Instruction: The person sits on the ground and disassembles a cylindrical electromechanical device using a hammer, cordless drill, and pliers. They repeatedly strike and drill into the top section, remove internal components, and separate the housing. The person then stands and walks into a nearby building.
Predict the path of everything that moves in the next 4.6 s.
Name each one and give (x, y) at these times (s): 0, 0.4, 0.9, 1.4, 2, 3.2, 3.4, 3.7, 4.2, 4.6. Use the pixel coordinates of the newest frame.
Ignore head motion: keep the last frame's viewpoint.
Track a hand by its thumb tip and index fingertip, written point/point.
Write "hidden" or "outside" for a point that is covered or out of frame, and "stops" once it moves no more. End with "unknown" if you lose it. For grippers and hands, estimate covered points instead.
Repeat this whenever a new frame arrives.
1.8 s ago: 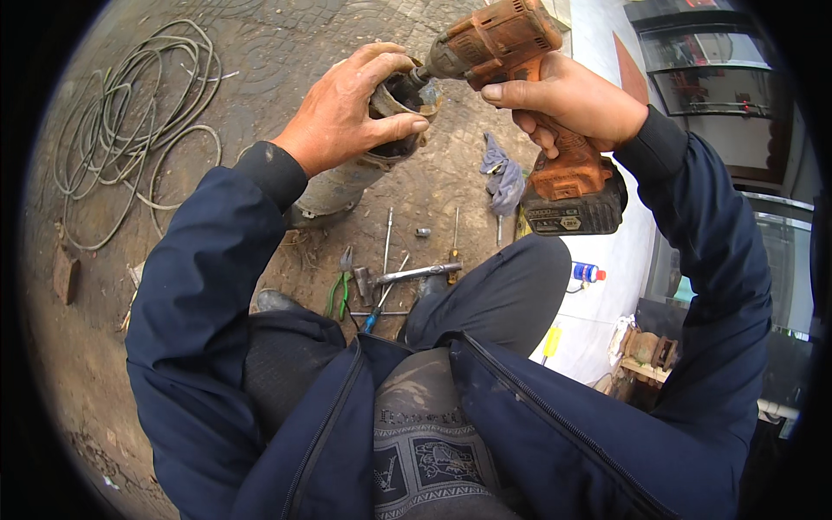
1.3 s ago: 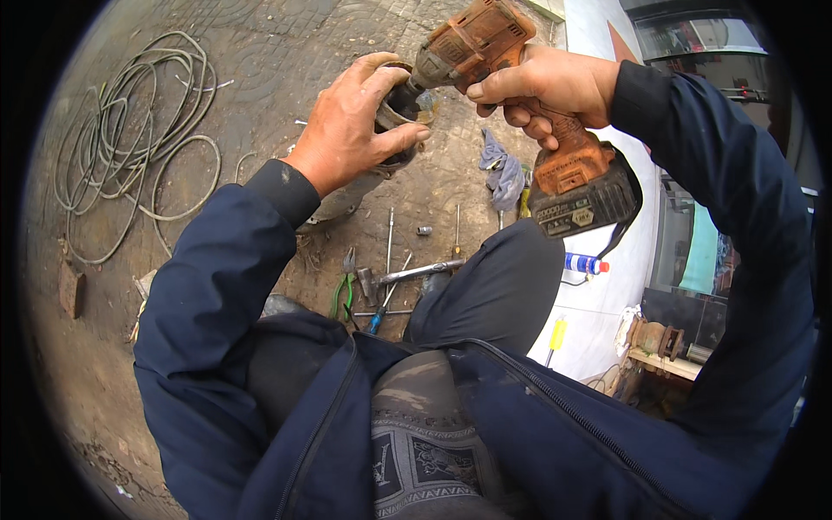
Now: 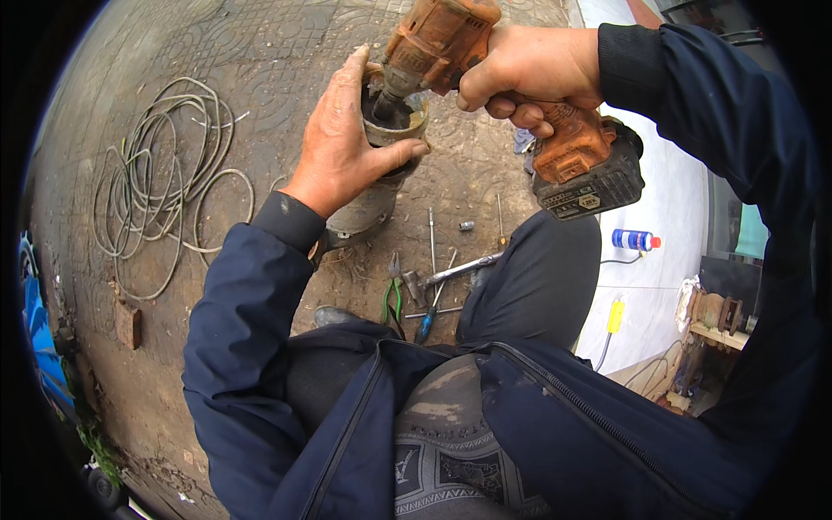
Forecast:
orange cordless impact wrench: (507, 94) (507, 87) (514, 98) (583, 69) (553, 98) (513, 78) (514, 75) (524, 90) (583, 144) (490, 170)
right hand: (470, 108)/(485, 115) (470, 108)/(484, 111) (465, 103)/(474, 108) (522, 45)/(513, 45) (508, 99)/(504, 93) (473, 92)/(477, 94) (473, 93)/(485, 94) (482, 97)/(503, 104) (564, 149)/(535, 137) (482, 153)/(471, 156)

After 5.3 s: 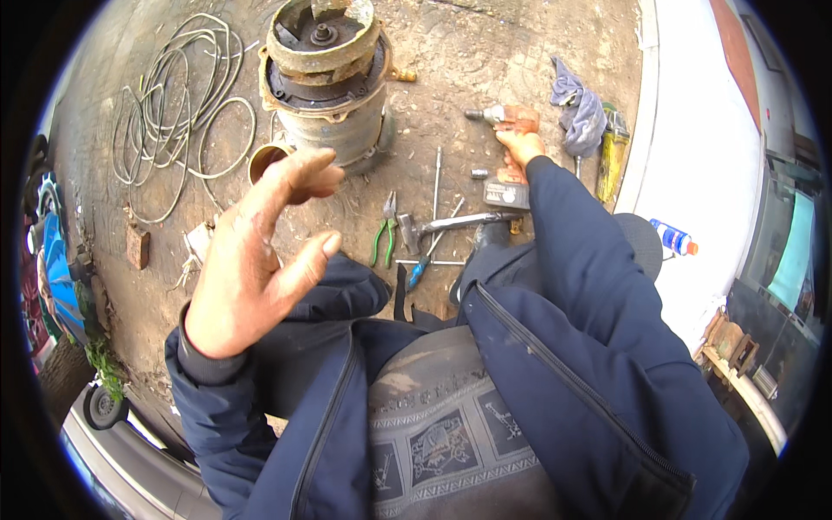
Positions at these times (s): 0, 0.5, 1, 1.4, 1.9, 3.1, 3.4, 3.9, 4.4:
orange cordless impact wrench: (512, 147) (513, 144) (497, 123) (505, 132) (513, 138) (531, 144) (536, 150) stops
left hand: (325, 242)/(325, 153) (337, 259)/(319, 161) (344, 275)/(325, 165) (347, 280)/(327, 160) (343, 253)/(336, 155) (317, 40)/(325, 18) (313, 39)/(318, 22) (305, 12)/(315, 2) (360, 230)/(363, 204)
right hand: (494, 129)/(498, 132) (493, 133)/(498, 131) (493, 106)/(487, 116) (495, 116)/(499, 124) (492, 124)/(506, 127) (532, 146)/(538, 135) (507, 119)/(513, 105) (448, 201)/(445, 170) (436, 209)/(424, 166)

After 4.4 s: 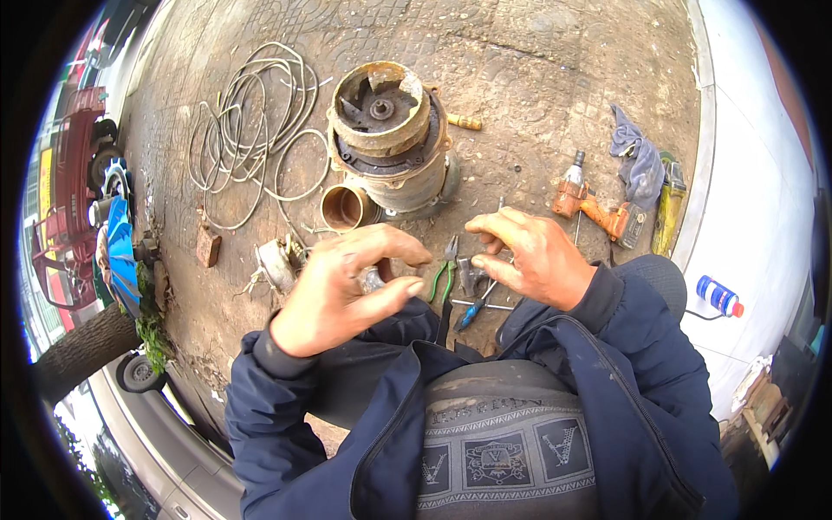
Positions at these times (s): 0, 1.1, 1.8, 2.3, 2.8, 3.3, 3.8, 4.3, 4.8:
small metal washer: hidden (558, 124) hidden hidden (538, 127) stops
left hand: (408, 284)/(413, 263) (441, 309)/(436, 291) (402, 308)/(404, 259) (409, 305)/(409, 253) (409, 307)/(413, 250) (399, 306)/(399, 256) (390, 270)/(377, 228) (393, 274)/(381, 229) (408, 315)/(404, 262)
right hand: (482, 267)/(474, 228) (552, 136)/(552, 123) (519, 170)/(525, 160) (534, 152)/(540, 142) (563, 119)/(575, 110) (564, 118)/(553, 100) (492, 244)/(497, 221) (492, 247)/(496, 223) (487, 256)/(492, 231)

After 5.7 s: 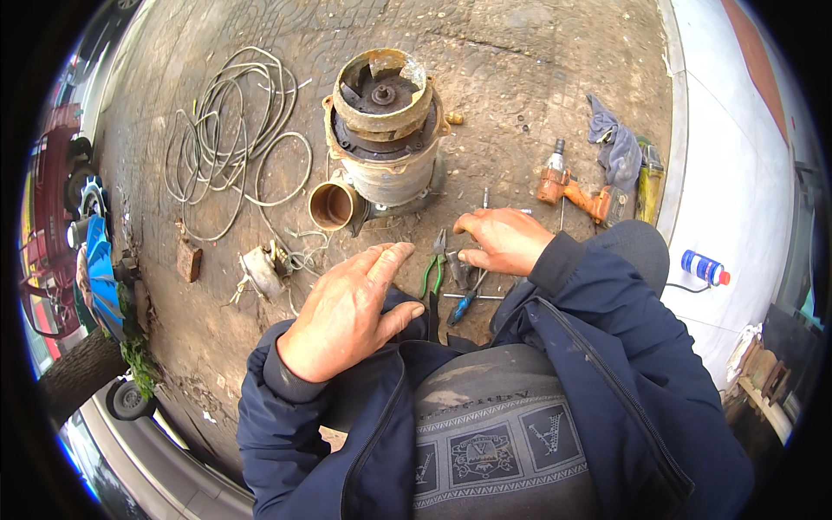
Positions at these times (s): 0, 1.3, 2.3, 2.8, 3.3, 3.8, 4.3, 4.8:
cylindrical pump motor with impeller: (386, 127) (386, 127) (388, 130) (391, 136) (373, 154) stops
left hand: (412, 309)/(409, 247) (277, 165)/(268, 146) (343, 73)/(335, 75) (362, 77)/(384, 83) (320, 116)/(334, 115) (306, 106)/(322, 106) (313, 112)/(333, 114) (316, 114)/(332, 112)
right hand: (467, 257)/(465, 231) (476, 222)/(479, 199) (460, 68)/(448, 84) (399, 39)/(394, 73) (346, 102)/(361, 111) (345, 104)/(349, 105) (355, 104)/(356, 103) (357, 109)/(360, 103)

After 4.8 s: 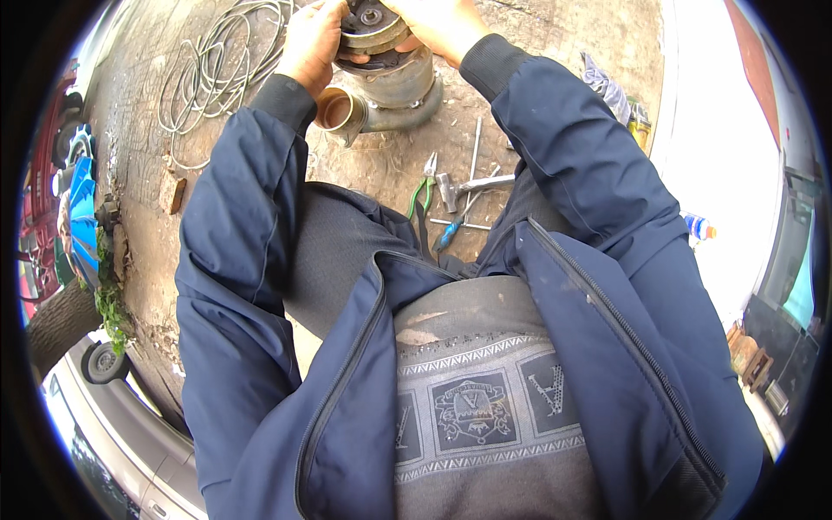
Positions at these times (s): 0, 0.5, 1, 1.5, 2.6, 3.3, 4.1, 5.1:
left hand: (339, 8)/(353, 11) (344, 12)/(355, 15) (352, 20)/(364, 13) (352, 22)/(364, 12) (350, 22)/(354, 20) (343, 19)/(348, 19) (274, 16)/(280, 28) (325, 10)/(326, 20)
right hand: outside outside outside/(403, 3) outside/(404, 6) outside/(404, 9) outside/(402, 4) outside outside/(389, 3)

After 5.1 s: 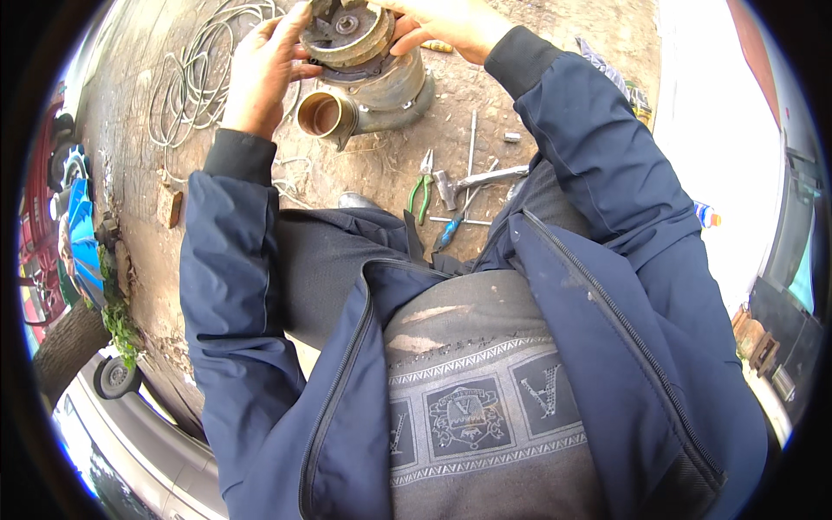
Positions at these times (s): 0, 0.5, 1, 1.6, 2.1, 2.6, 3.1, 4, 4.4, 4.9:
cylindrical pump motor with impeller: (361, 52) (366, 57) (390, 64) (485, 142) (451, 133) (415, 102) (423, 92) (424, 103) stops
left hand: (300, 16)/(304, 25) (332, 10)/(356, 12) (369, 9)/(376, 20) (479, 98)/(483, 93) (435, 112)/(436, 103) (397, 77)/(390, 85) (409, 70)/(401, 71) (409, 82)/(405, 73) (410, 70)/(367, 61) (283, 41)/(251, 40)
right hand: outside/(368, 1) outside/(348, 18) (374, 2)/(382, 16) (499, 72)/(479, 72) (442, 88)/(454, 94) (403, 48)/(419, 66) (419, 48)/(430, 63) (444, 30)/(459, 37) (613, 21)/(610, 27) (638, 43)/(638, 46)

